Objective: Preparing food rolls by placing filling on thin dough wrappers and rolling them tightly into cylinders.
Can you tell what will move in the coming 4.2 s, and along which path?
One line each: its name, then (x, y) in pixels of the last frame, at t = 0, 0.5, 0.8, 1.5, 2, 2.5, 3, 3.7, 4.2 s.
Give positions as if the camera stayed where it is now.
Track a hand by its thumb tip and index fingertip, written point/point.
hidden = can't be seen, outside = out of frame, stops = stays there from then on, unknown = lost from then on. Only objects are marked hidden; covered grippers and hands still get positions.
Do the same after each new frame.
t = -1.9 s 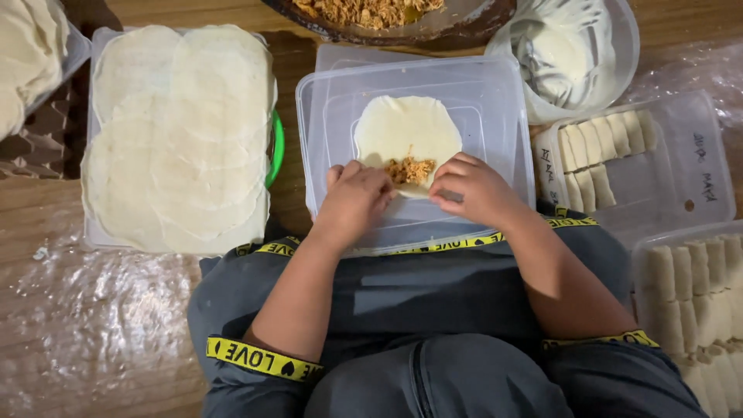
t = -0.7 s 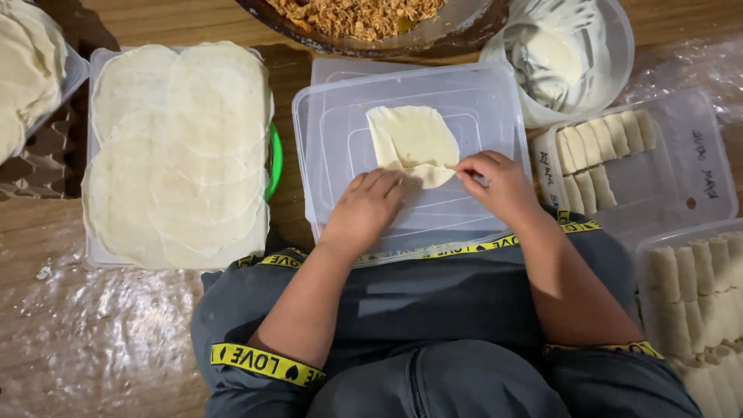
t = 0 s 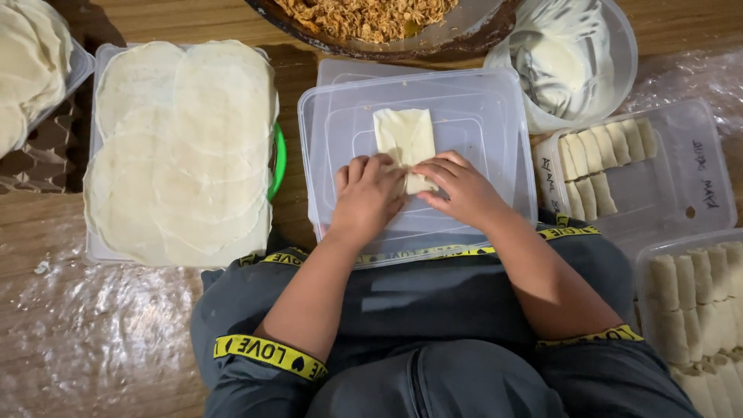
thin dough wrapper: (405, 153) (404, 150) (405, 145) (409, 145) (413, 130) (416, 171) (459, 195) (637, 206) hidden
left hand: (402, 205)/(402, 175) (399, 170)/(389, 155) (389, 168)/(385, 149) (388, 162)/(385, 139) (390, 142)/(391, 128) (380, 142)/(429, 138) (408, 198)/(459, 163) (324, 187)/(325, 185) (256, 169)/(255, 162)
right hand: (418, 191)/(415, 172) (418, 165)/(414, 155) (428, 160)/(422, 144) (424, 158)/(417, 138) (432, 136)/(427, 121) (426, 159)/(423, 129) (466, 212)/(478, 167) (632, 211)/(644, 201) (613, 212)/(613, 209)

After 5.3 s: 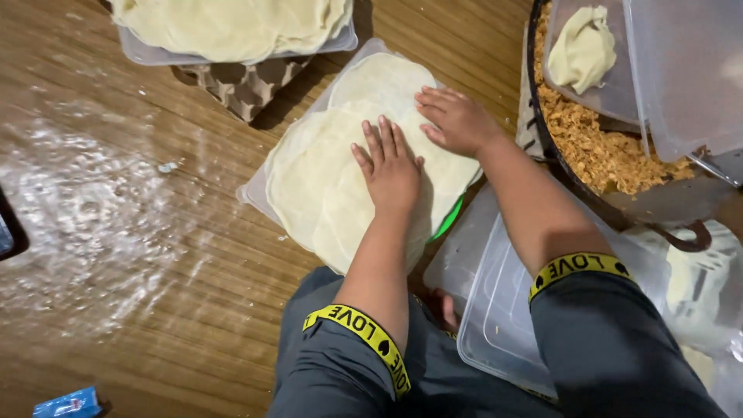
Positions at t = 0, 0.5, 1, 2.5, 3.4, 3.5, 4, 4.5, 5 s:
thin dough wrapper: (432, 157) (437, 163) (444, 163) (540, 327) (562, 295) (558, 297) (551, 298) stops
portion of shredded orange filling: hidden hidden hidden hidden hidden hidden hidden (704, 184) (655, 280)
left hand: (420, 158)/(393, 126) (420, 164)/(417, 145) (420, 156)/(421, 147) (597, 357)/(592, 360) (563, 343)/(553, 331) (571, 340)/(555, 327) (587, 246)/(599, 236) (590, 235)/(601, 223) (585, 254)/(595, 247)
right hand: (423, 124)/(419, 103) (431, 118)/(431, 108) (455, 138)/(472, 140) (634, 358)/(629, 333) (588, 386)/(595, 369) (587, 395)/(596, 372) (690, 200)/(698, 189) (704, 191)/(710, 180) (661, 291)/(660, 272)

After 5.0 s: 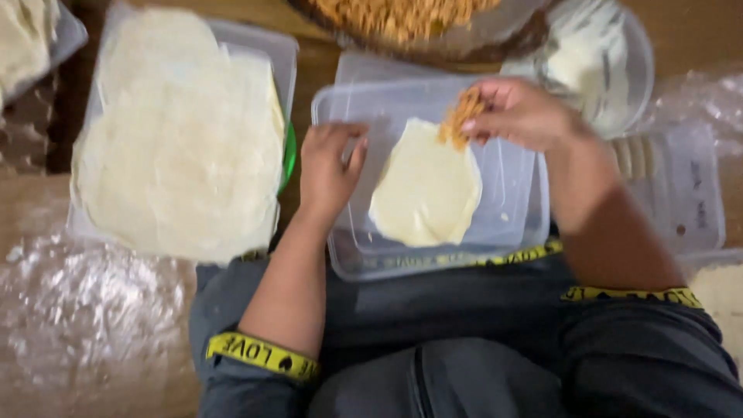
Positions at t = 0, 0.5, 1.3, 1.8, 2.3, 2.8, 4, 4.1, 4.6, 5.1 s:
portion of shredded orange filling: (461, 120) (428, 210) (432, 219) (423, 215) (413, 215) (427, 231) hidden hidden hidden hidden
left hand: (364, 149)/(365, 135) (411, 214)/(403, 207) (421, 218)/(421, 210) (415, 218)/(414, 202) (412, 220)/(402, 208) (410, 222)/(405, 214) (393, 211)/(384, 208) (392, 211)/(384, 208) (382, 215)/(378, 213) (437, 246)/(444, 207)
right hand: (469, 128)/(462, 109) (441, 210)/(444, 194) (499, 116)/(496, 100) (438, 209)/(439, 202) (439, 193)/(443, 190) (465, 188)/(458, 169) (440, 199)/(443, 195) (430, 209)/(427, 204) (412, 222)/(400, 208) (472, 218)/(473, 214)

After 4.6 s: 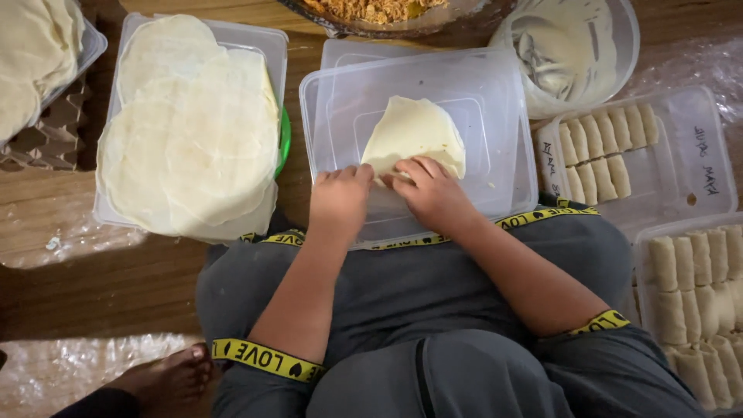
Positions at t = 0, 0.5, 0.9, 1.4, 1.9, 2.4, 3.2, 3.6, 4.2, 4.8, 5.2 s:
thin dough wrapper: (413, 145) (422, 145) (425, 146) (413, 151) (413, 148) (416, 145) (419, 141) (423, 147) (424, 152) (462, 169) (645, 131)
left hand: (373, 184)/(369, 182) (431, 213)/(434, 173) (439, 212)/(437, 174) (409, 207)/(405, 175) (410, 192)/(411, 169) (411, 171)/(405, 148) (408, 159)/(408, 140) (405, 154)/(401, 141) (408, 138)/(433, 132) (400, 141)/(484, 156) (385, 179)/(407, 152)
right hand: (402, 188)/(389, 175) (464, 183)/(464, 178) (465, 176)/(463, 170) (436, 178)/(433, 164) (421, 190)/(421, 174) (430, 163)/(430, 156) (433, 158)/(432, 140) (437, 143)/(436, 138) (434, 134)/(437, 113) (481, 185)/(475, 163) (644, 146)/(642, 135)

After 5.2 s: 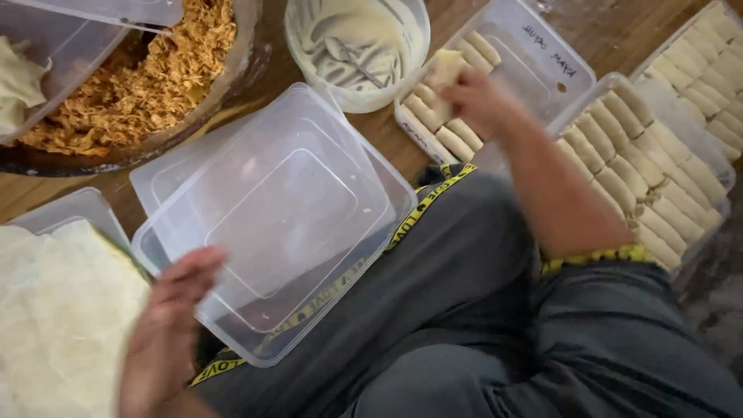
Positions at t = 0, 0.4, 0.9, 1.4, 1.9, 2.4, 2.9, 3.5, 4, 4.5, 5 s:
thin dough wrapper: (445, 72) (499, 93) hidden hidden hidden hidden hidden hidden hidden hidden hidden
thin dough wrapper: hidden hidden hidden (39, 336) (45, 342) (48, 351) (38, 355) (26, 365) (57, 400) (209, 330) (278, 317)
left hand: (186, 304)/(199, 260) outside/(7, 354) outside (27, 346)/outside outside outside (30, 374)/(12, 366) (26, 399)/(40, 376) outside (154, 378)/(160, 373) (215, 335)/(218, 329)
right hand: (442, 92)/(438, 82) (507, 107)/(508, 93) (400, 99)/(398, 84) (2, 327)/outside outside outside (33, 330)/(31, 329) (23, 333)/(17, 339) (27, 388)/(11, 385) (224, 322)/(225, 314) (263, 304)/(269, 292)

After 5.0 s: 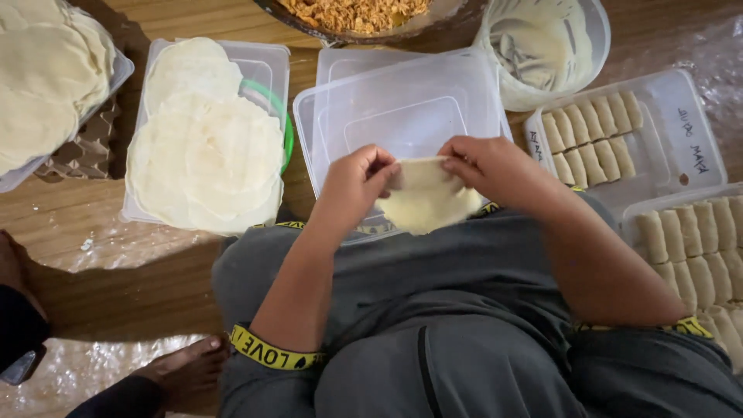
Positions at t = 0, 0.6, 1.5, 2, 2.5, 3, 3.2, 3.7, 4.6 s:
thin dough wrapper: (426, 195) (390, 135) (402, 130) (395, 140) stops
portion of shredded orange filling: hidden hidden hidden hidden hidden outside outside (405, 134) (398, 132)
clear plastic lid: (401, 145) (401, 145) (401, 145) (398, 127) (378, 110) (379, 108) (381, 118) (392, 121) (392, 121)
left hand: (395, 170)/(394, 169) (371, 183)/(365, 177) (423, 194)/(418, 170) (296, 85)/(293, 74) (296, 81)/(290, 69) (301, 86)/(295, 73) (315, 96)/(308, 81) (394, 145)/(391, 131) (383, 136)/(372, 138)
right hand: (444, 168)/(445, 166) (398, 194)/(391, 176) (450, 131)/(454, 123) outside outside outside outside/(401, 1) (415, 135)/(409, 120) (455, 3)/outside

